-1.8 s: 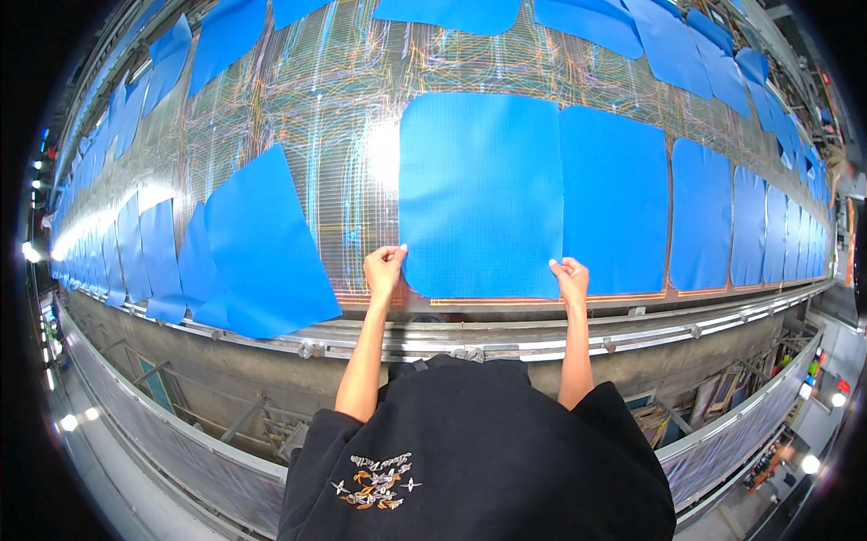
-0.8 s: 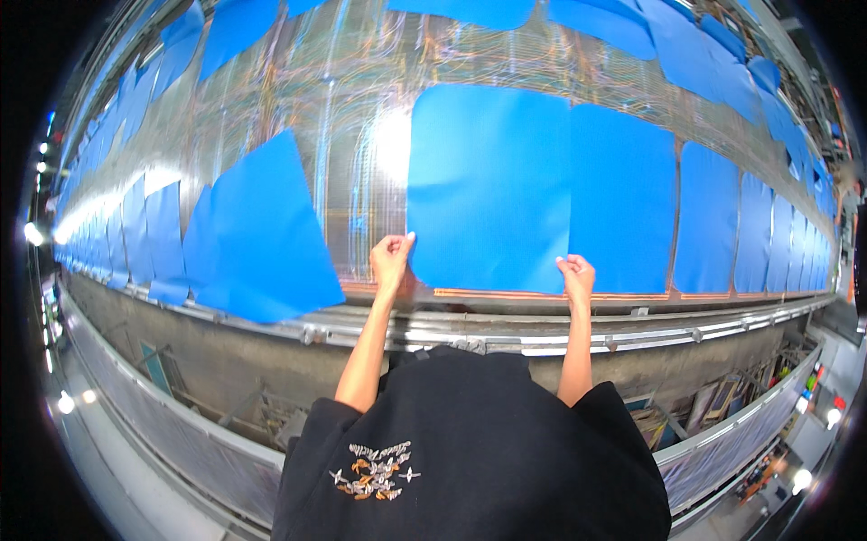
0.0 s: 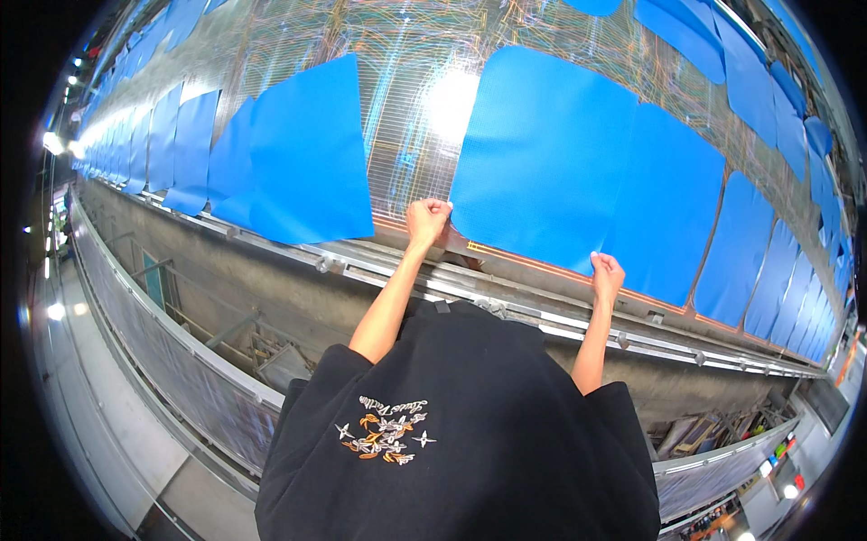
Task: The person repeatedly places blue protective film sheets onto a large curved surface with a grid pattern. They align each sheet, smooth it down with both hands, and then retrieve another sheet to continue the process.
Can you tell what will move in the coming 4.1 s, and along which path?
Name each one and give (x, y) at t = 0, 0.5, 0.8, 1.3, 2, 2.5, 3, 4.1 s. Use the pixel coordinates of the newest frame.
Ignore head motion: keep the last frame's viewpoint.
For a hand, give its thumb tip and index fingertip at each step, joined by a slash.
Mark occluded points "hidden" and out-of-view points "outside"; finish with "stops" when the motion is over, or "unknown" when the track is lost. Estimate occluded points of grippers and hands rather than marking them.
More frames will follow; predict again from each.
blue film sheet: (542, 160) (543, 159) (543, 158) (548, 153) (547, 149) (550, 146) (549, 144) (575, 163)
left hand: (450, 203)/(445, 208) (450, 204)/(446, 209) (451, 207)/(447, 212) (465, 165)/(461, 171) (479, 86)/(470, 93) (480, 85)/(471, 81) (545, 88)/(551, 64) (529, 91)/(534, 66)
right hand: (593, 253)/(595, 256) (594, 254)/(596, 256) (597, 249)/(601, 251) (626, 128)/(635, 133) (631, 121)/(634, 128) (634, 122)/(652, 125) (551, 117)/(560, 90) (551, 254)/(581, 243)

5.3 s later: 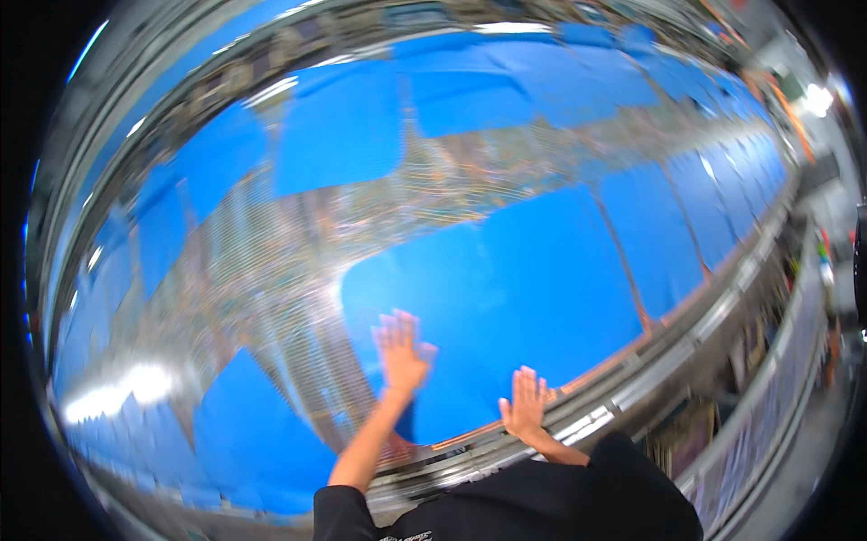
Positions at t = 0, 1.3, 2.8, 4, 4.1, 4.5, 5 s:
blue film sheet: (440, 325) (433, 332) (434, 341) stops
blue film sheet: (257, 433) (257, 433) (181, 539) (276, 474) (251, 416) (222, 376) (303, 385)
right hand: (501, 399)/(519, 372) (458, 408)/(450, 384) outside (292, 479)/(283, 464) (220, 399)/(219, 401) (248, 355)/(255, 343) (370, 411)/(376, 411)

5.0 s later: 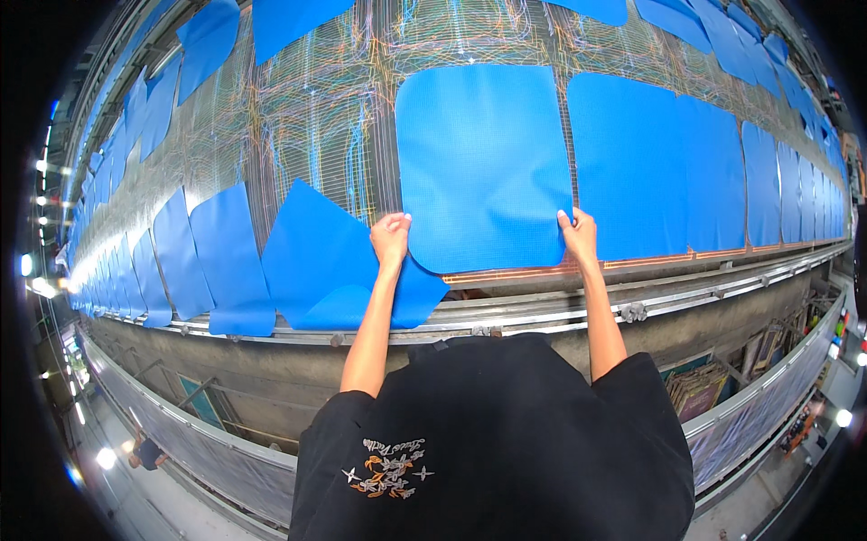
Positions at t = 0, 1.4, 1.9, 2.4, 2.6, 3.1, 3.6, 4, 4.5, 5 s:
blue film sheet: (484, 169) (485, 170) (484, 172) (483, 169) (482, 170) (481, 169) (480, 167) (479, 163) (476, 157) (475, 154)
left hand: (407, 215)/(403, 214) (410, 224)/(406, 224) (416, 246)/(414, 250) (416, 244)/(414, 250) (416, 244)/(415, 249) (419, 243)/(414, 251) (452, 228)/(439, 218) (485, 226)/(479, 192) (474, 190)/(460, 158) (454, 137)/(446, 109)
right hand: (560, 212)/(560, 215) (561, 216)/(560, 219) (563, 233)/(569, 237) (564, 232)/(571, 240) (564, 232)/(570, 240) (564, 232)/(570, 239) (557, 169)/(569, 166) (557, 119)/(567, 121) (555, 119)/(573, 110) (480, 170)/(473, 138)

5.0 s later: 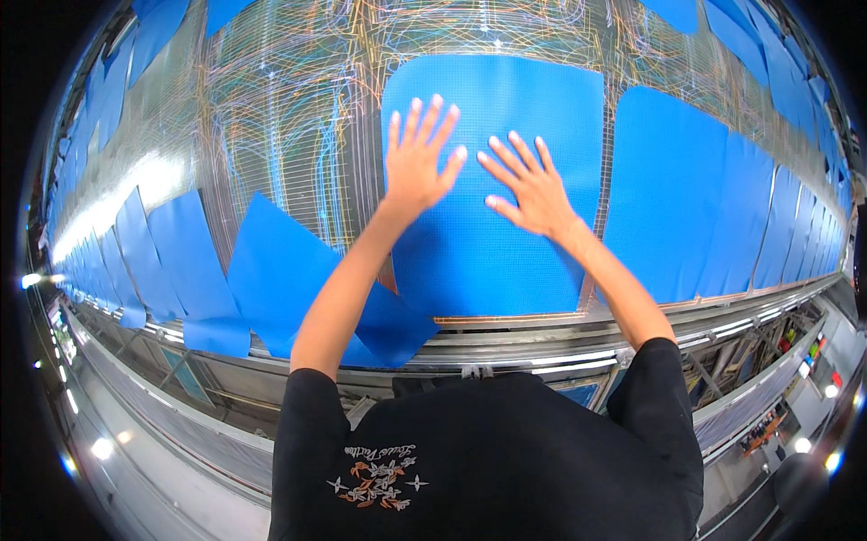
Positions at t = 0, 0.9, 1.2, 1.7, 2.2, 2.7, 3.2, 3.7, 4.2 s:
left hand: (461, 150)/(454, 109) (485, 73)/(473, 31) (500, 160)/(497, 110) (493, 196)/(495, 152) (488, 158)/(514, 132) (510, 104)/(530, 69) (485, 93)/(476, 53) (487, 121)/(489, 80) (467, 224)/(445, 183)
right hand: (490, 198)/(486, 153) (570, 156)/(593, 134) (598, 146)/(621, 141) (589, 102)/(597, 103) (583, 207)/(591, 195) (507, 186)/(497, 144) (530, 151)/(522, 108) (526, 96)/(527, 56) (538, 265)/(580, 249)

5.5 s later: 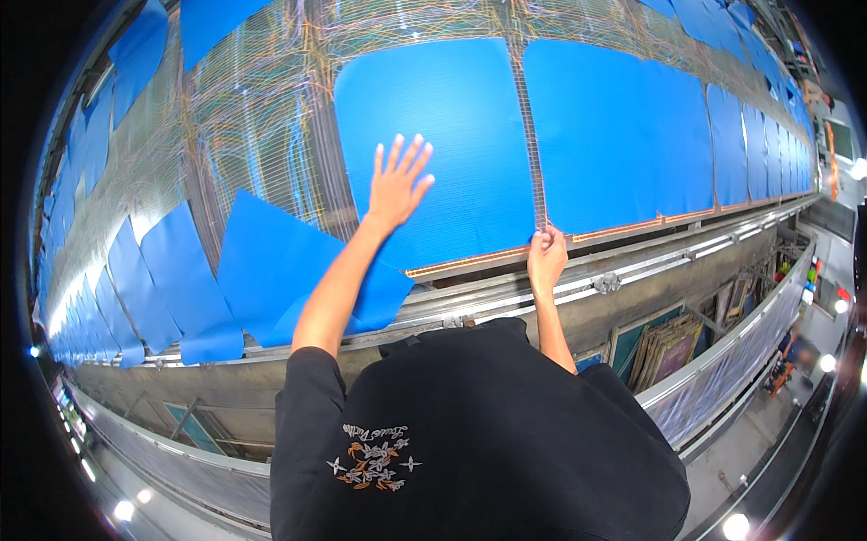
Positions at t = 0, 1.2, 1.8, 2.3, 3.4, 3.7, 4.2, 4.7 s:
blue film sheet: (284, 268) (284, 268) (284, 268) (284, 268) (247, 341) (214, 319) (280, 183) (283, 191)
left hand: (434, 183)/(432, 150) (528, 280)/(538, 248) (518, 194)/(510, 156) (488, 271)/(484, 255) (247, 423)/(262, 413) (202, 395)/(207, 376) (237, 263)/(241, 267) (246, 271)/(248, 274)
right hand: (537, 234)/(547, 228) (565, 192)/(570, 218) (544, 229)/(549, 250) (502, 237)/(511, 253) (312, 315)/(317, 298) (401, 370)/(432, 336) (360, 234)/(366, 236) (363, 244)/(370, 246)

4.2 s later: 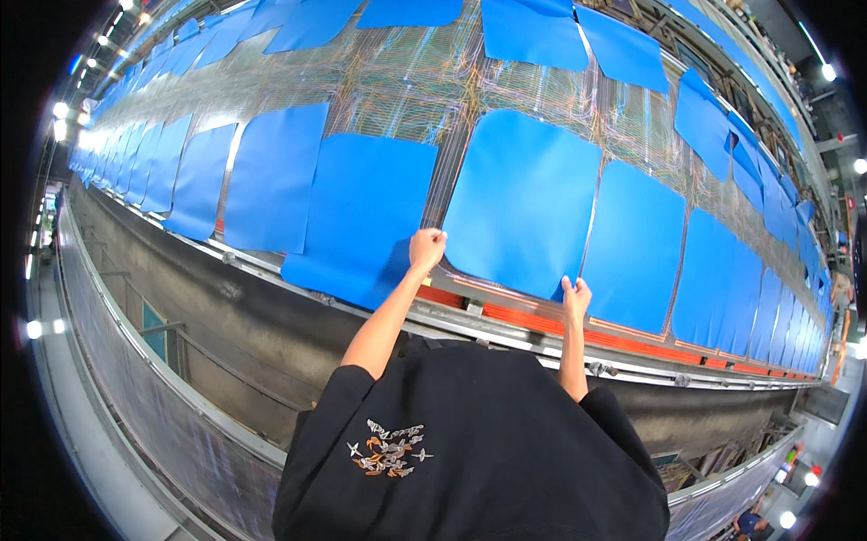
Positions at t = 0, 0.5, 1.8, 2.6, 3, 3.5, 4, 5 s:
left hand: (438, 235)/(435, 241) (435, 247)/(431, 252) (457, 164)/(451, 165) (455, 165)/(449, 169) (454, 165)/(448, 169) (456, 166)/(448, 168) (437, 238)/(431, 241) (432, 251)/(428, 253)
right hand: (559, 276)/(560, 281) (559, 285)/(560, 289) (580, 194)/(586, 198) (584, 191)/(586, 198) (583, 191)/(585, 198) (581, 191)/(585, 198) (569, 258)/(574, 267) (560, 294)/(562, 301)

